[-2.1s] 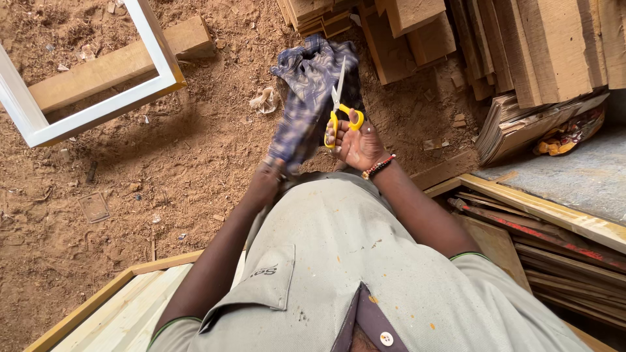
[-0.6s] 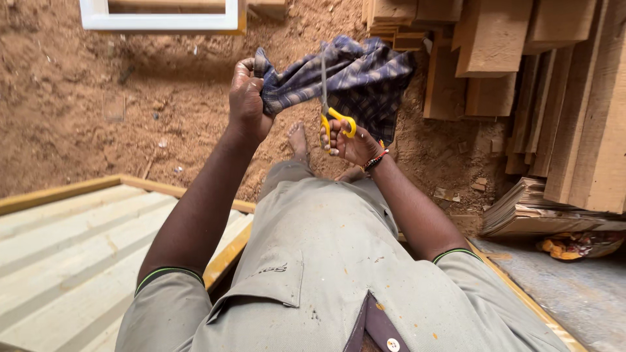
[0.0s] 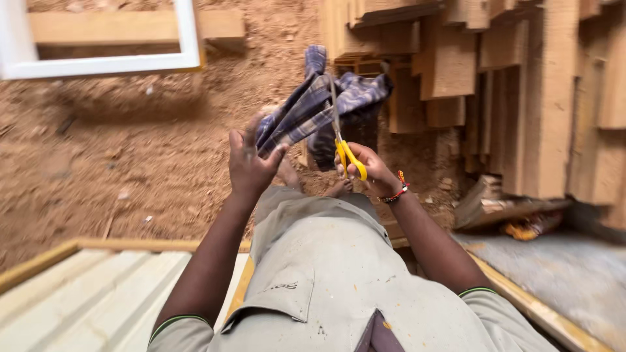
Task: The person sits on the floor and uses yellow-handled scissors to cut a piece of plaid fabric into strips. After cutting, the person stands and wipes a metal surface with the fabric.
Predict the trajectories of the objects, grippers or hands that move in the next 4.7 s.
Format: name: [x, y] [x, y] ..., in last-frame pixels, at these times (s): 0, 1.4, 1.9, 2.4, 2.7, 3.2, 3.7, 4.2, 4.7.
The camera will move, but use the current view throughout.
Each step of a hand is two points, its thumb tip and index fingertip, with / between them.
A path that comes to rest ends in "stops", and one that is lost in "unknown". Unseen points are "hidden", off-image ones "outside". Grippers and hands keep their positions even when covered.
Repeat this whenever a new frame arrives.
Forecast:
yellow-handled scissors: [338, 137] [411, 108] [383, 91] [387, 91] [397, 84] [376, 90] [361, 102] [375, 115] [375, 124]
blue plaid cloth: [323, 108] [378, 59] [321, 24] [348, 49] [352, 46] [322, 50] [330, 73] [334, 82] [323, 118]
left hand: [286, 149]/[259, 115] [339, 102]/[342, 88] [364, 61]/[352, 58] [352, 97]/[352, 96] [368, 100]/[360, 97] [329, 83]/[330, 86] [336, 116]/[336, 112] [320, 81]/[289, 74] [330, 50]/[332, 33]
right hand: [349, 168]/[337, 160] [434, 158]/[411, 133] [412, 158]/[372, 135] [422, 125]/[383, 124] [448, 115]/[389, 123] [415, 120]/[379, 124] [394, 125]/[369, 125] [430, 151]/[375, 150] [435, 146]/[377, 153]

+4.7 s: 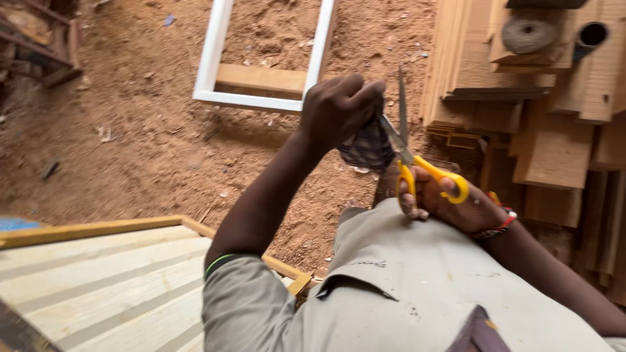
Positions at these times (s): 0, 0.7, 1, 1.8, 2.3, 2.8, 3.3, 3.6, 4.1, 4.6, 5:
yellow-handled scissors: [406, 156] [410, 153] [415, 159] [411, 173] [421, 163] [407, 175] [403, 172] [399, 180] [404, 169] [429, 158] [428, 160]
blue plaid cloth: [367, 145] [384, 136] [376, 143] [389, 143] [406, 147] [389, 139] [373, 144] [378, 137] [381, 121] [408, 126] [411, 133]
left hand: [383, 97]/[385, 84] [377, 79]/[377, 73] [384, 100]/[393, 95] [375, 104]/[385, 104] [394, 133]/[393, 139] [374, 145]/[378, 155] [354, 143]/[353, 154] [377, 169]/[367, 161] [402, 147]/[395, 129] [423, 174]/[418, 153] [422, 179]/[419, 162]
right hand: [452, 183]/[407, 186] [457, 174]/[420, 179] [466, 174]/[425, 183] [469, 178]/[421, 204] [475, 177]/[424, 196] [453, 193]/[413, 207] [438, 201]/[414, 204] [417, 213]/[406, 209] [431, 211]/[395, 198] [464, 187]/[433, 189] [465, 180]/[425, 192]

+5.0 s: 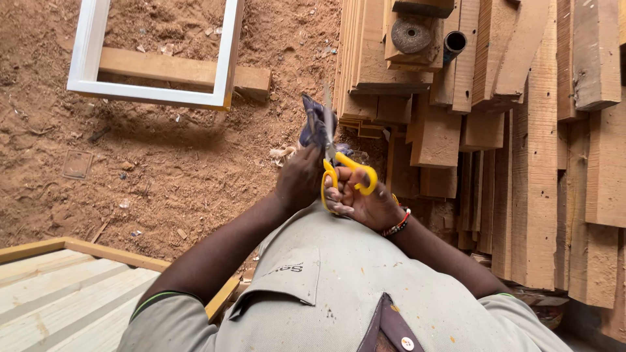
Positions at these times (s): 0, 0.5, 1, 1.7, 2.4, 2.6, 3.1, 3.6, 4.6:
yellow-handled scissors: [330, 152] [323, 153] [360, 134] [365, 173] [293, 201] [293, 186] [293, 180] [295, 176] [288, 178]
blue plaid cloth: [316, 125] [302, 126] [331, 117] [385, 148] [312, 175] [307, 167] [311, 170] [322, 181] [310, 173]
left hand: [329, 170]/[326, 154] [316, 164]/[310, 155] [330, 99]/[317, 102] [323, 143]/[322, 140] [255, 181]/[260, 177] [256, 167]/[254, 169] [252, 168]/[257, 164] [299, 194]/[302, 203] [283, 178]/[284, 182]
right hand: [363, 168]/[331, 183] [350, 177]/[331, 181] [387, 168]/[355, 166] [372, 200]/[360, 199] [284, 215]/[286, 219] [287, 198]/[286, 204] [281, 187]/[284, 196] [288, 183]/[286, 189] [282, 185]/[280, 193]

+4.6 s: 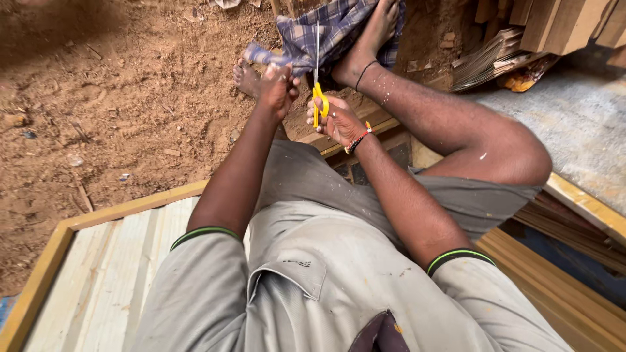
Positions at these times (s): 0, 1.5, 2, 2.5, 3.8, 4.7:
yellow-handled scissors: [316, 80] [308, 78] [309, 75] [308, 70] [310, 80] [306, 74]
blue plaid cloth: [323, 37] [311, 40] [311, 40] [303, 40] [321, 35] [317, 38]
left hand: [289, 66]/[291, 69] [282, 67]/[281, 69] [283, 70]/[281, 72] [281, 71]/[277, 73] [291, 95]/[285, 91] [290, 69]/[285, 74]
right hand: [318, 100]/[312, 105] [317, 97]/[306, 104] [319, 98]/[306, 102] [314, 94]/[304, 97] [319, 96]/[306, 102] [324, 87]/[305, 101]

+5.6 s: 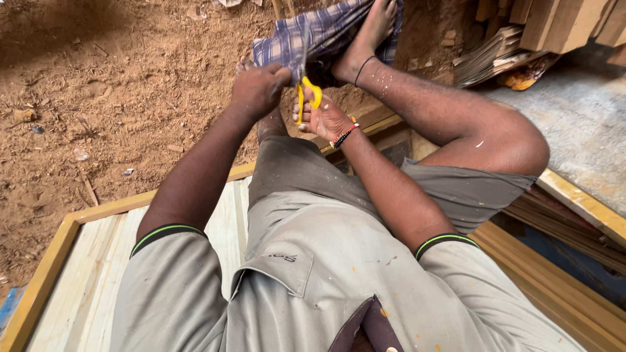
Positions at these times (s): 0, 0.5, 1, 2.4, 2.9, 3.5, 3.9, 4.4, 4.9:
yellow-handled scissors: [302, 74] [305, 77] [317, 104] [308, 134] [318, 103] [317, 145] [321, 122] [340, 108] [333, 130]
blue plaid cloth: [318, 37] [319, 38] [332, 38] [327, 40] [323, 47] [330, 52] [331, 50] [312, 53] [331, 37]
left hand: [287, 75]/[284, 82] [285, 83]/[284, 85] [290, 68]/[290, 69] [275, 64]/[281, 62] [277, 80]/[283, 78] [282, 86]/[285, 88] [278, 81]/[280, 82] [279, 117]/[284, 106] [268, 47]/[273, 28]
right hand: [310, 88]/[295, 99] [308, 93]/[303, 98] [326, 116]/[308, 133] [317, 157]/[309, 160] [325, 117]/[314, 124] [327, 172]/[319, 173] [327, 139]/[320, 146] [340, 120]/[331, 133] [338, 141]/[327, 151]

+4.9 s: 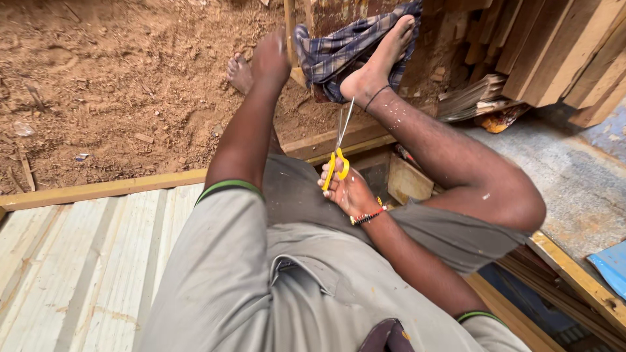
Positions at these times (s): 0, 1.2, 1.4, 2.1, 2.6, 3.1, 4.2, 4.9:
yellow-handled scissors: [337, 147] [333, 130] [331, 130] [333, 122] [329, 106] [330, 115] stops
blue plaid cloth: [342, 51] [343, 39] [337, 54] [324, 79] [316, 81] [318, 80] stops
left hand: [275, 48]/[283, 29] [300, 38]/[298, 43] [308, 74]/[307, 78] [302, 121]/[305, 120] [303, 122]/[307, 120] [299, 116]/[300, 116] [300, 125]/[298, 124] [301, 130]/[302, 128]
right hand: [342, 159]/[327, 168] [331, 150]/[322, 153] [330, 150]/[318, 153] [338, 126]/[333, 149] [341, 108]/[331, 131] [336, 131]/[335, 139] [335, 126]/[332, 135] [332, 129]/[330, 139]

